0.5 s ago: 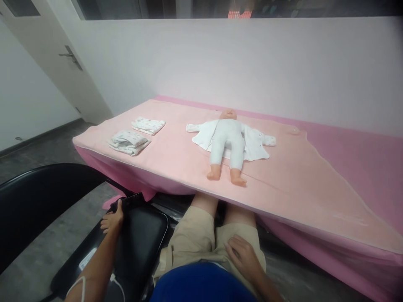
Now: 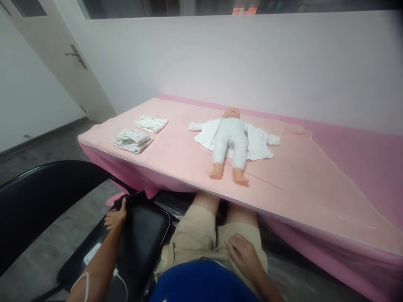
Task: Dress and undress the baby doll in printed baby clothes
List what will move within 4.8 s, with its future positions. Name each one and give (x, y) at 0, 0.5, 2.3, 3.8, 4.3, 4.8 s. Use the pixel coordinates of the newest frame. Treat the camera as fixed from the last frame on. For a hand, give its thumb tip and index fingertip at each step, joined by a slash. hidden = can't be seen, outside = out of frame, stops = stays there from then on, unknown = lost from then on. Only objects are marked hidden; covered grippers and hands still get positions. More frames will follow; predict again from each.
white printed baby pants: (151, 124) (151, 124) (151, 124) (223, 214) (225, 233) (222, 234)
left hand: (125, 199)/(113, 213) (126, 199)/(113, 213) (127, 156)/(119, 153) unknown
right hand: (228, 244)/(232, 255) (227, 244)/(232, 255) (228, 243)/(230, 253) (249, 205)/(242, 189) (236, 243)/(234, 207) (240, 244)/(237, 227)

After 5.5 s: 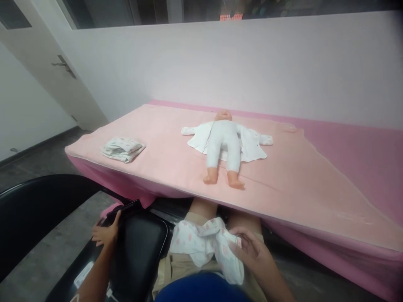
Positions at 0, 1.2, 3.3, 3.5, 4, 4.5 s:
white printed baby pants: (209, 246) (229, 267) (264, 299) (288, 292) (258, 278) (255, 274)
left hand: (119, 211)/(101, 222) (256, 293)/(251, 239) outside/(277, 277) (301, 293)/(270, 247) (287, 266)/(266, 249) (271, 281)/(259, 241)
right hand: (232, 242)/(230, 236) (250, 252)/(252, 249) outside outside/(294, 282) (265, 299)/(251, 280) (265, 280)/(248, 255)

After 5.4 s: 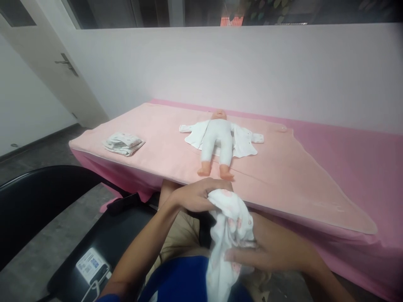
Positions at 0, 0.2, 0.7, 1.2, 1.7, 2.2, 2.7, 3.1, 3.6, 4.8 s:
white printed baby pants: (229, 237) (242, 232) (243, 241) (238, 236) (234, 236) (238, 206) (228, 136) (212, 171) (212, 174) (222, 162)
left hand: (231, 221)/(229, 209) (225, 241)/(225, 216) (231, 235)/(235, 215) (235, 219)/(229, 211) (224, 223)/(227, 214) (227, 220)/(238, 198) (220, 126)/(221, 128) (199, 161)/(199, 163) (199, 163)/(202, 167) (228, 138)/(223, 144)
right hand: (228, 257)/(222, 237) (242, 248)/(237, 234) (247, 263)/(235, 225) (241, 292)/(222, 242) (243, 286)/(228, 252) (251, 224)/(229, 191) unknown

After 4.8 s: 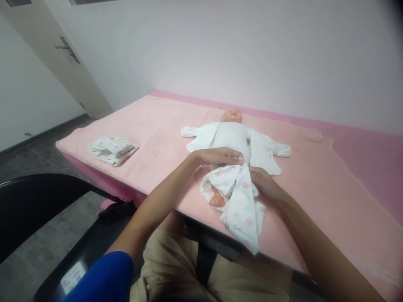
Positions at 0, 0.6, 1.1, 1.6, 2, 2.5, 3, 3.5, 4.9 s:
white printed baby pants: (235, 197) (235, 197) (233, 198) (234, 194) (235, 190) (237, 185) (234, 188) (235, 184) (235, 184)
left hand: (247, 166)/(237, 169) (239, 175)/(239, 174) (238, 177)/(239, 175) (239, 172)/(241, 169) (233, 182)/(238, 175) (230, 186)/(237, 179) (236, 179)/(237, 175) (235, 176)/(238, 171) (227, 188)/(229, 179)
right hand: (241, 174)/(243, 180) (240, 180)/(244, 194) (237, 191)/(234, 190) (237, 199)/(232, 188) (240, 177)/(231, 175) (247, 169)/(232, 171) (247, 179)/(231, 169) (252, 176)/(232, 163) (247, 180)/(231, 170)

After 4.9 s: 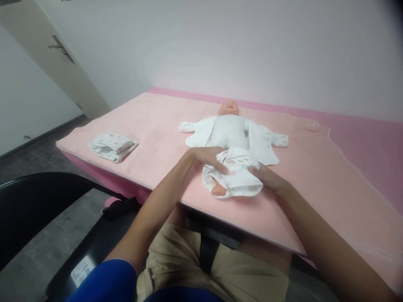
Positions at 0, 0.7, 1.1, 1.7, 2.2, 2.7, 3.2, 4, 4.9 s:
white printed baby pants: (233, 174) (232, 173) (232, 173) (233, 172) (230, 177) (239, 193) (241, 195) (241, 197) (237, 194)
left hand: (225, 177)/(228, 169) (220, 179)/(229, 170) (227, 176)/(231, 170) (233, 176)/(239, 167) (227, 167)/(234, 161) (236, 188)/(234, 177) (237, 191)/(235, 177) (239, 194)/(236, 174) (233, 190)/(235, 168)
right hand: (244, 168)/(229, 161) (254, 170)/(239, 178) (250, 172)/(234, 174) (241, 176)/(227, 162) (230, 180)/(234, 168) (247, 204)/(254, 209) (246, 203)/(254, 205) (249, 205)/(255, 204) (241, 202)/(248, 195)

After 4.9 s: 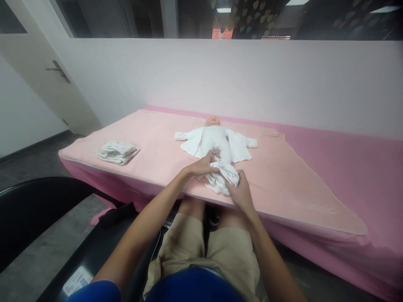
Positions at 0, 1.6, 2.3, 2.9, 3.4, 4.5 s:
white printed baby pants: (223, 177) (223, 172) (222, 172) (221, 169) (221, 170) (217, 169)
left hand: (219, 172)/(220, 159) (222, 171)/(225, 158) (221, 168)/(221, 166) (219, 167)/(218, 162) (220, 163)/(215, 157) (212, 154)/(214, 155)
right hand: (226, 182)/(231, 178) (230, 168)/(224, 164) unknown

